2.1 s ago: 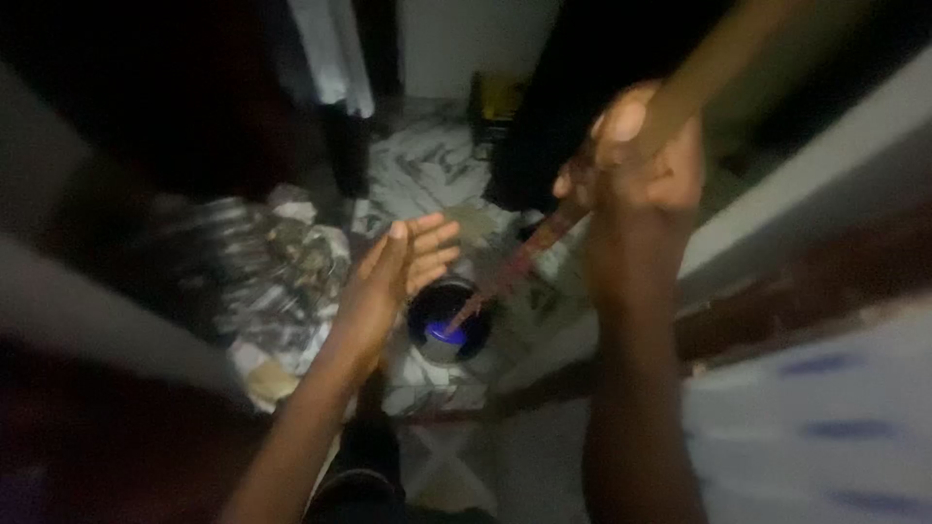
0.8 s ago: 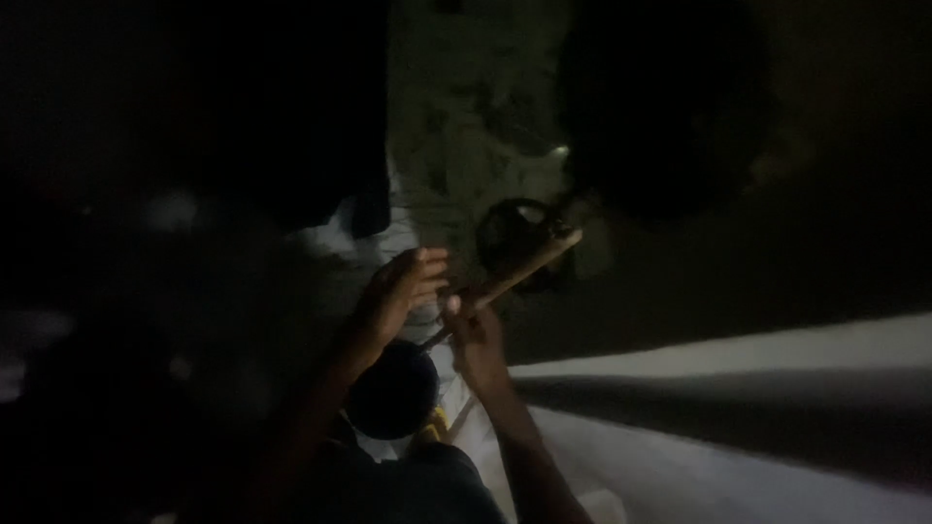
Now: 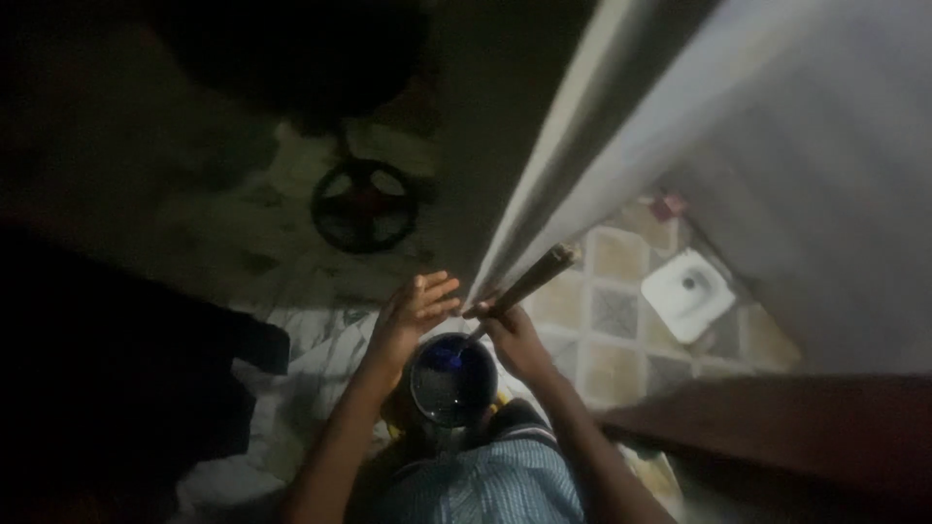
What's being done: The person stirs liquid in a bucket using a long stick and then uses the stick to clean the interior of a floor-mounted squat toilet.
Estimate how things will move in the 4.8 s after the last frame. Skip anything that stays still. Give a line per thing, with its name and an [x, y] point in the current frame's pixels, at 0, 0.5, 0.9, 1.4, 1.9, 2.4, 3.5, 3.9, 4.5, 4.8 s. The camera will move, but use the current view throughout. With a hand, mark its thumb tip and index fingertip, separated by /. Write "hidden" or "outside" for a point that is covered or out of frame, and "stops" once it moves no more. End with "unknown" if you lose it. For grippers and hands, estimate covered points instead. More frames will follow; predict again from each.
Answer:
mop with pink patterned handle and blue head: [495, 311] [522, 316] [515, 334] [484, 366] [473, 380] [485, 381] [485, 397] [478, 383] [502, 362] [510, 362]
left hand: [415, 276]/[443, 272] [498, 253]/[513, 259] [488, 266]/[507, 276] [431, 278]/[454, 292] [431, 306]/[450, 316] [427, 318]/[447, 328] [418, 323]/[434, 330] [411, 327]/[426, 336] [419, 316]/[431, 325] [423, 320]/[432, 328]
right hand: [483, 319]/[475, 308] [511, 323]/[509, 314] [501, 327]/[496, 332] [500, 352]/[491, 355] [489, 368]/[482, 375] [493, 366]/[479, 367] [511, 382]/[496, 393] [514, 373]/[495, 381] [545, 357]/[529, 353] [547, 344]/[527, 353]

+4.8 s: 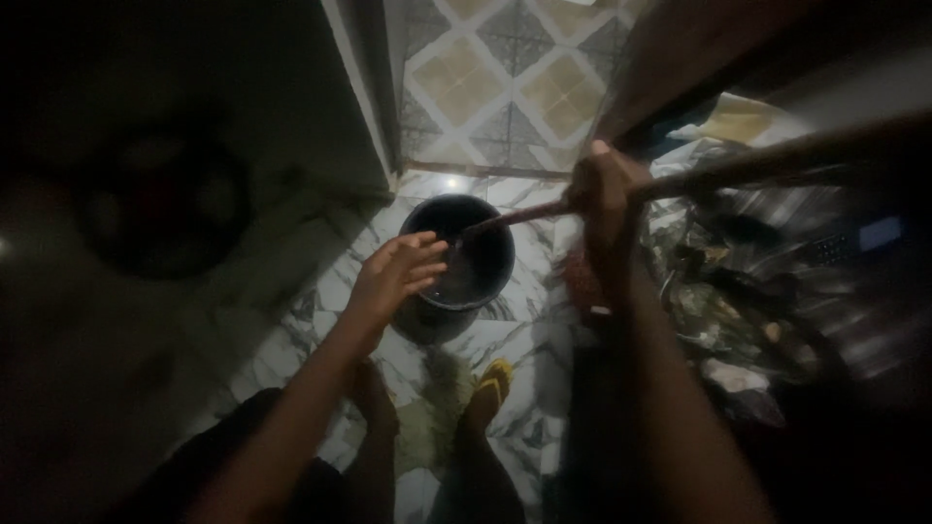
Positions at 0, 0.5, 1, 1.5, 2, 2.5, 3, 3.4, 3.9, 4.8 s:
mop with pink patterned handle and blue head: [565, 208] [563, 210] [562, 195] [554, 196] [566, 177] [561, 191] [575, 196] [575, 210] [575, 225] [579, 253]
left hand: [415, 236]/[430, 237] [434, 238]/[446, 239] [445, 241]/[451, 241] [447, 240]/[459, 240] [448, 235]/[455, 234] [445, 243]/[454, 243] [441, 244]/[447, 241] [441, 241]/[450, 240] [441, 249]/[449, 248] [441, 252]/[448, 251]
right hand: [604, 149]/[578, 180] [577, 165]/[559, 189] [525, 192]/[522, 197] [496, 227]/[499, 219] [511, 212]/[506, 214] [506, 226]/[505, 222] [519, 214]/[515, 222] [517, 221]/[515, 223] [508, 242]/[508, 239] [521, 253]/[522, 245]

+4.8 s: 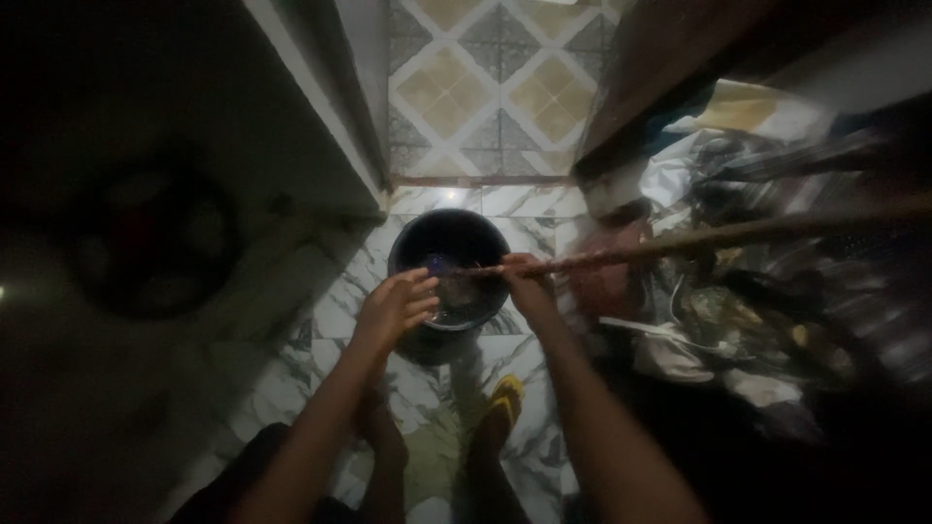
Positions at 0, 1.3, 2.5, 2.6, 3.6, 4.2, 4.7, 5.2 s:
mop with pink patterned handle and blue head: [565, 263] [608, 230] [600, 283] [600, 282] [606, 264] [610, 255] stops
left hand: [410, 274]/[420, 272] [479, 287]/[488, 265] [421, 281]/[435, 235] [409, 318]/[418, 261] [451, 316]/[448, 272] [447, 319]/[448, 271] [455, 312]/[465, 272] [466, 327]/[447, 280]
right hand: [503, 268]/[504, 260] [583, 240]/[569, 233] [498, 287]/[479, 293] [507, 277]/[488, 286] [543, 250]/[527, 257] [552, 240]/[529, 259] [565, 235]/[545, 252] [564, 233]/[548, 251]

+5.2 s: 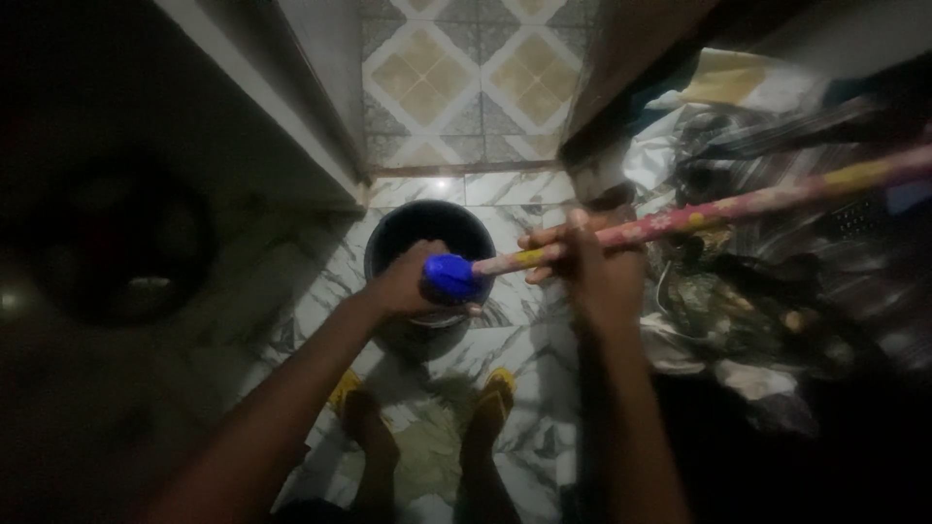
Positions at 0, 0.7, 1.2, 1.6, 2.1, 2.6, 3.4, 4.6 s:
mop with pink patterned handle and blue head: [623, 234] [613, 199] [625, 182] [620, 178] [623, 174] [625, 173] [627, 206] [632, 183]
left hand: [469, 314]/[449, 267] [447, 282]/[436, 228] [439, 267]/[413, 218] [430, 270]/[418, 223] [434, 265]/[410, 212] [433, 265]/[411, 214] [415, 273]/[422, 251] [432, 249]/[437, 244]
right hand: [572, 214]/[555, 233] [562, 177]/[541, 199] [551, 177]/[534, 180] [503, 171]/[489, 191] [497, 163]/[495, 204] [494, 163]/[492, 201] [490, 201]/[485, 233] [506, 197]/[508, 212]

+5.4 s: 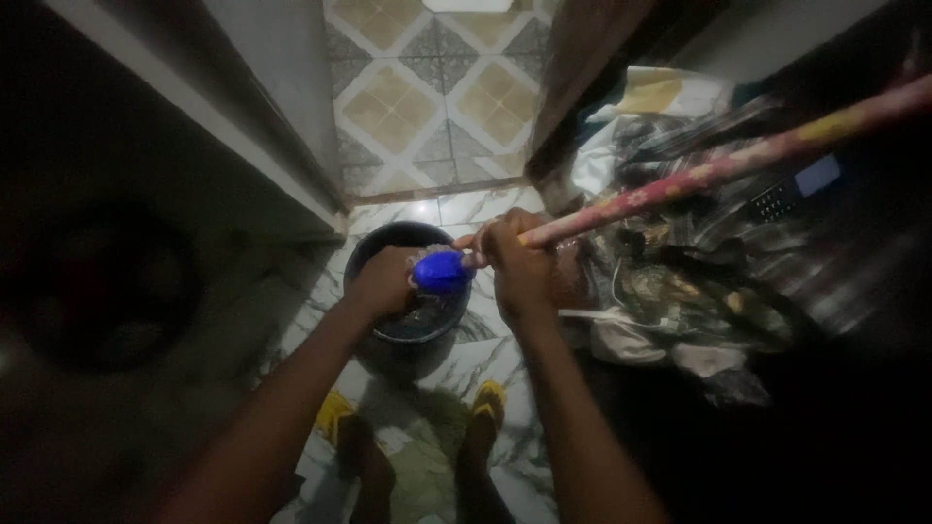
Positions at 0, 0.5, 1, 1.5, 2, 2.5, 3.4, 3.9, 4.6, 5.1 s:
left hand: [424, 295]/[434, 268] [412, 294]/[421, 273] [421, 288]/[423, 278] [419, 270]/[425, 248] [414, 276]/[421, 250] [414, 278]/[424, 254] [416, 284]/[412, 273] [407, 264]/[401, 234] [397, 255]/[403, 240] [402, 254]/[403, 239]
right hand: [492, 229]/[495, 243] [494, 229]/[499, 251] [503, 222]/[506, 246] [498, 221]/[504, 241] [483, 222]/[491, 242] [481, 223]/[492, 245] [492, 216]/[489, 235] [494, 205]/[494, 230] [481, 208]/[490, 229] [482, 213]/[495, 229]

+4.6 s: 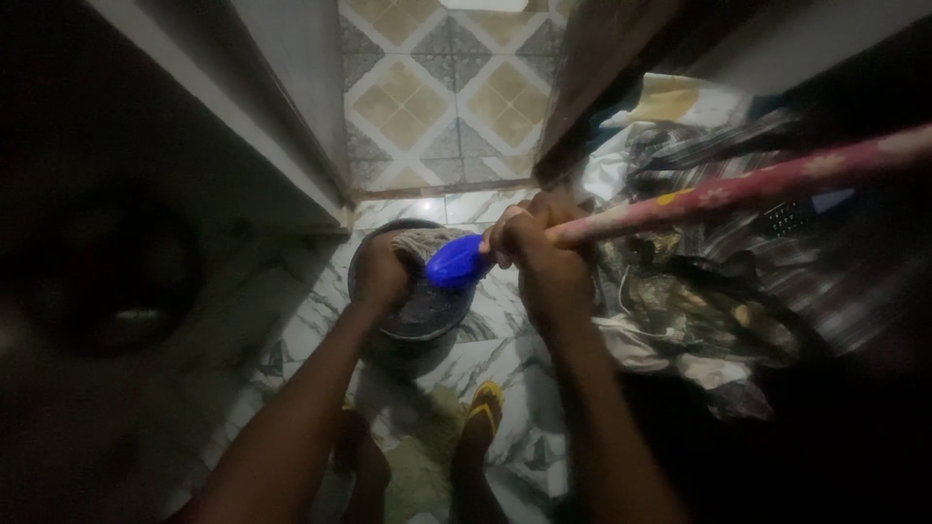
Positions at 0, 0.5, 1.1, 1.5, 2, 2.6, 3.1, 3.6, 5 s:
mop with pink patterned handle and blue head: [623, 217] [626, 220] [631, 225] [633, 224] [626, 221] [616, 229] [603, 232] [578, 226] [577, 244]
black bucket: [411, 281] [411, 281] [411, 281] [411, 281] [411, 281] [411, 281] [411, 281] [430, 274] [387, 316]
left hand: [410, 256]/[417, 240] [416, 255]/[418, 239] [418, 285]/[416, 271] [408, 266]/[421, 243] [411, 272]/[414, 254] [422, 273]/[422, 249] [394, 309]/[360, 296] [400, 316]/[365, 315] [323, 354]/[308, 346]
right hand: [510, 215]/[519, 237] [510, 220]/[523, 237] [523, 213]/[525, 243] [531, 212]/[529, 241] [523, 214]/[530, 238] [516, 221]/[515, 244] [535, 216]/[535, 229] [493, 211]/[493, 238] [487, 236]/[487, 261]

